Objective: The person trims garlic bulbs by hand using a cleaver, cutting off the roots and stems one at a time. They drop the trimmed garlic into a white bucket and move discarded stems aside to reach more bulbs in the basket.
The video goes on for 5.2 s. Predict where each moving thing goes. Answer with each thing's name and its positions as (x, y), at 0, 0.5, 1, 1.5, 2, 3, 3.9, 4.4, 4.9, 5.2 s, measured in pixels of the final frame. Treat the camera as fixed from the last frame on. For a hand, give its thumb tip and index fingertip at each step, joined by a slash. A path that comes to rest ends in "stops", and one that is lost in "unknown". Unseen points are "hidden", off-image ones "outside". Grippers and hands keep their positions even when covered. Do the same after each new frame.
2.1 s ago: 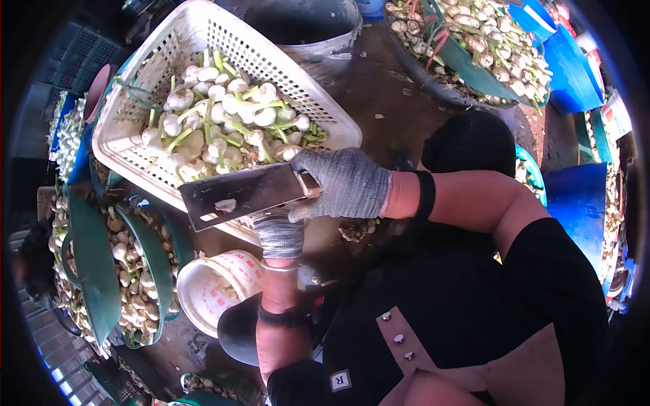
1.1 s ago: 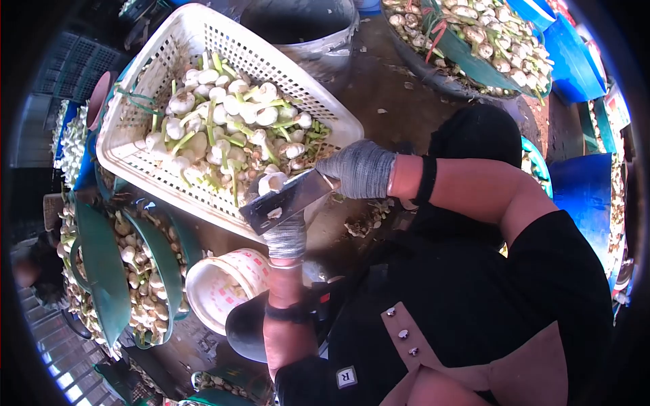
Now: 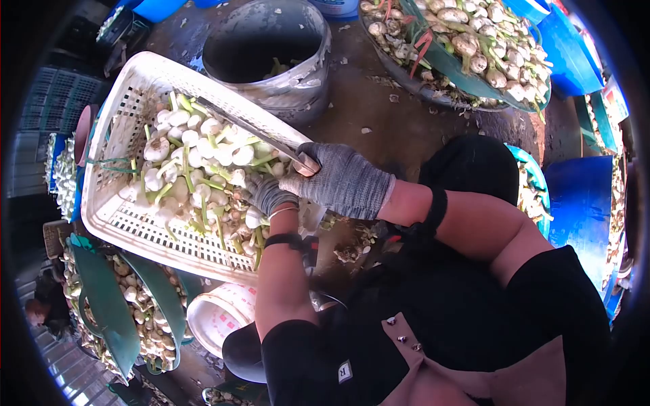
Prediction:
cleaver with wooden handle: (259, 134) (258, 235) (236, 213) (257, 181) (259, 277) (236, 184) (261, 215) (261, 154) (244, 186) (253, 279)
white garlic bulb: hidden hidden (251, 230) (248, 244) (253, 237) hidden hidden hidden hidden hidden
white garlic bulb: hidden hidden hidden hidden hidden (250, 241) (261, 237) (264, 264) (239, 266) (250, 237)
left hand: (285, 172)/(260, 171) (265, 230)/(264, 216) (276, 242)/(267, 237) (270, 259)/(241, 219) (283, 263)/(269, 244) (188, 314)/(181, 314) (272, 234)/(271, 221) (280, 271)/(254, 226) (272, 253)/(244, 223) (281, 256)/(268, 237)
right hand: (287, 190)/(307, 177) (301, 229)/(303, 218) (276, 243)/(297, 226) (263, 217)/(273, 224) (303, 251)/(298, 241) (277, 209)/(294, 193) (309, 213)/(311, 202) (266, 210)/(284, 213) (282, 221)/(289, 209) (302, 256)/(297, 247)

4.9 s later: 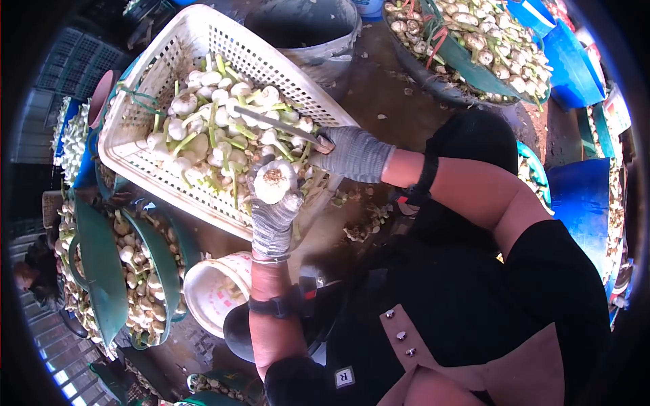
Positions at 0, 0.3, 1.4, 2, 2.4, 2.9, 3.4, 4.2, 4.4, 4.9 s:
cleaver with wooden handle: (279, 126) (279, 209) (316, 31) (316, 57) (310, 74) (311, 139) (291, 112) (278, 207) (278, 210) (271, 158)
white garlic bulb: (274, 181) (277, 176) (306, 90) hidden hidden hidden hidden hidden hidden hidden
white garlic bulb: hidden hidden hidden hidden hidden (258, 172) (264, 165) (275, 184) (275, 187) (264, 191)
left hand: (302, 185)/(275, 159) (299, 210)/(290, 188) (302, 178)/(261, 158) (291, 165)/(289, 162) (308, 158)/(293, 148) (265, 178)/(265, 172) (275, 182)/(262, 152) (289, 202)/(285, 188) (293, 206)/(288, 192) (284, 197)/(253, 179)
right hand: (312, 162)/(319, 154) (334, 187)/(329, 179) (310, 78)/(319, 94) (317, 94)/(317, 107) (326, 123)/(328, 126) (333, 163)/(350, 161) (291, 150)/(298, 161) (335, 186)/(329, 177) (333, 188)/(326, 180) (319, 166)/(324, 151)

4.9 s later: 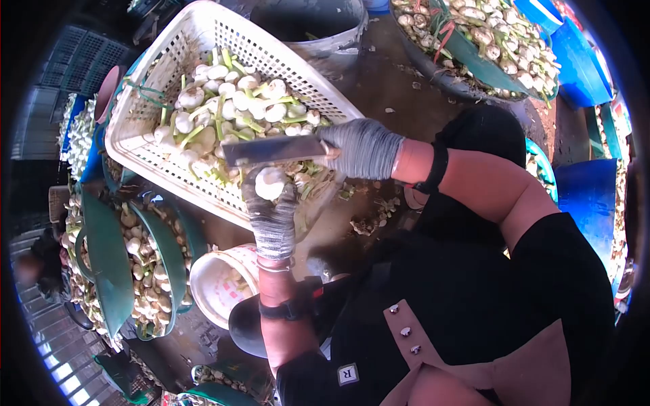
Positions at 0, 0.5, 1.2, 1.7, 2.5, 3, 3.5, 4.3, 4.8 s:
cleaver with wooden handle: (277, 150) (280, 88) (283, 115) (309, 139) (268, 128) (273, 200) (288, 166) (284, 68) (297, 59)
white garlic bulb: hidden hidden hidden (286, 177) (261, 159) (271, 171) (280, 190) hidden hidden
left hand: (290, 189)/(259, 171) (245, 192)/(242, 185) (281, 152)/(277, 139) (294, 181)/(294, 172) (270, 165)/(273, 148) (287, 195)/(278, 177) (299, 205)/(299, 185) (251, 172)/(239, 160) (307, 125)/(286, 126)
right hand: (324, 158)/(330, 143) (320, 130)/(333, 119) (330, 135)/(345, 125) (344, 159)/(346, 149) (300, 167)/(307, 149) (322, 177)/(313, 163) (337, 153)/(331, 145) (320, 114)/(345, 109) (337, 99)/(341, 90)

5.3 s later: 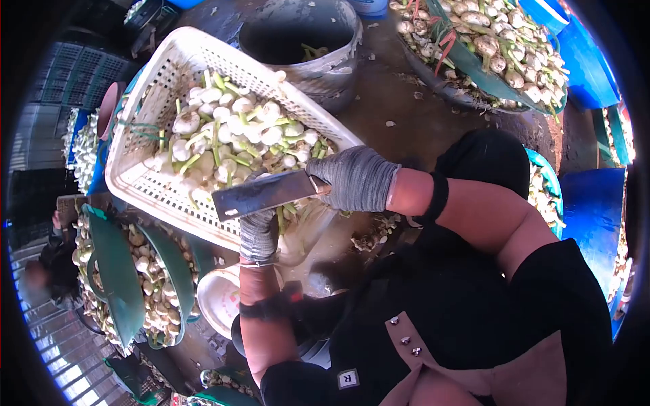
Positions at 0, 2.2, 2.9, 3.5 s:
cleaver with wooden handle: (267, 193) (283, 210) (300, 77) (275, 127)
left hand: (277, 193)/(273, 178) (261, 229)/(256, 216) (305, 154)/(299, 144) (291, 160)/(279, 146)
right hand: (318, 191)/(319, 178) (324, 218)/(327, 200) (317, 136)/(318, 134) (312, 164)/(323, 157)

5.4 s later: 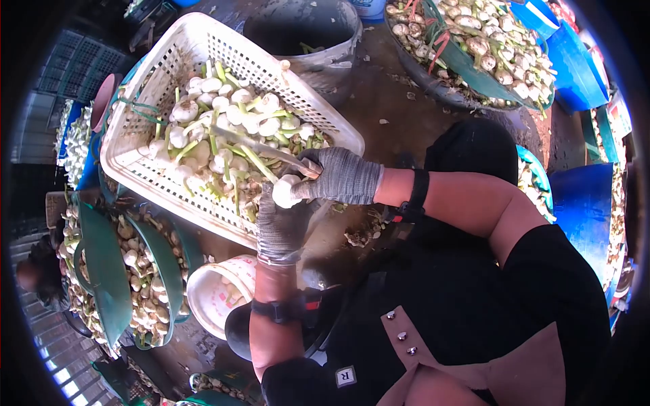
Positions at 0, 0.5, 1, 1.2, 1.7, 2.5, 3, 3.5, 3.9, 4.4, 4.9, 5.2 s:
cleaver with wooden handle: (264, 149) (295, 162) (271, 195) (301, 230) (314, 236) (328, 134) (344, 30) (304, 70) (268, 188) (287, 242) (290, 228) (304, 156)
white garlic bulb: (287, 191) (247, 199) (280, 239) (309, 249) hidden hidden hidden hidden hidden hidden hidden hidden
white garlic bulb: hidden hidden hidden hidden hidden hidden hidden (298, 130) (294, 206) (283, 214) (282, 210) (272, 243)
left hand: (312, 197)/(299, 169) (250, 212)/(251, 200) (293, 242)/(281, 227) (322, 253)/(308, 241) (327, 257)/(323, 252) (201, 290)/(190, 289) (306, 134)/(302, 125) (296, 149)/(296, 142) (302, 214)/(286, 188) (303, 226)/(284, 204) (297, 220)/(274, 207) (290, 232)/(261, 224)
right hand: (291, 196)/(299, 176) (332, 180)/(336, 172) (312, 212)/(325, 196) (337, 235)/(346, 220) (350, 236)/(350, 224) (328, 203)/(328, 194) (330, 81)/(325, 89) (317, 115)/(329, 119) (316, 200)/(322, 189) (331, 226)/(327, 216) (329, 209)/(319, 200) (335, 167)/(342, 161)

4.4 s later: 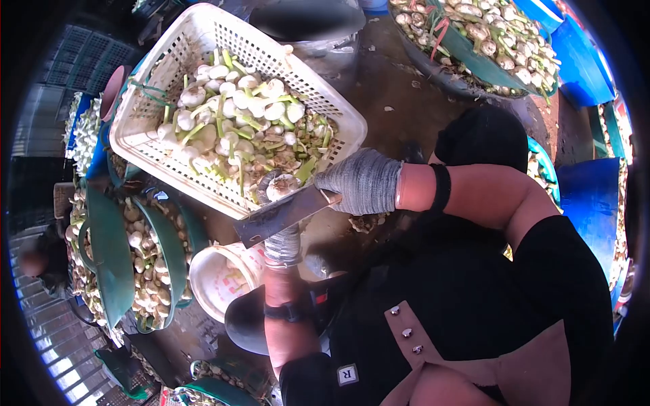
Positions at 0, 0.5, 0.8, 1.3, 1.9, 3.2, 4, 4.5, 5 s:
cleaver with wooden handle: (284, 213) (290, 203) (306, 136) (265, 159) (294, 139) (276, 166) (282, 195) (267, 129) (267, 183)
white garlic bulb: (283, 188) (284, 187) (270, 214) (294, 192) (176, 265) hidden hidden hidden hidden
white garlic bulb: hidden hidden hidden hidden hidden (262, 163) (267, 185) (292, 176) (266, 176)
left hand: (301, 200)/(284, 179) (298, 198)/(275, 184) (288, 204)/(260, 194) (290, 196)/(273, 167) (186, 261)/(184, 261) (271, 185)/(267, 167) (284, 187)/(261, 171) (312, 178)/(275, 153) (278, 189)/(273, 179)
right hand: (328, 198)/(325, 189) (328, 184)/(320, 176) (336, 146)/(344, 140) (297, 207)/(285, 174) (335, 161)/(349, 152) (317, 165)/(322, 155) (323, 184)/(325, 178) (288, 170)/(298, 172) (308, 194)/(305, 164)

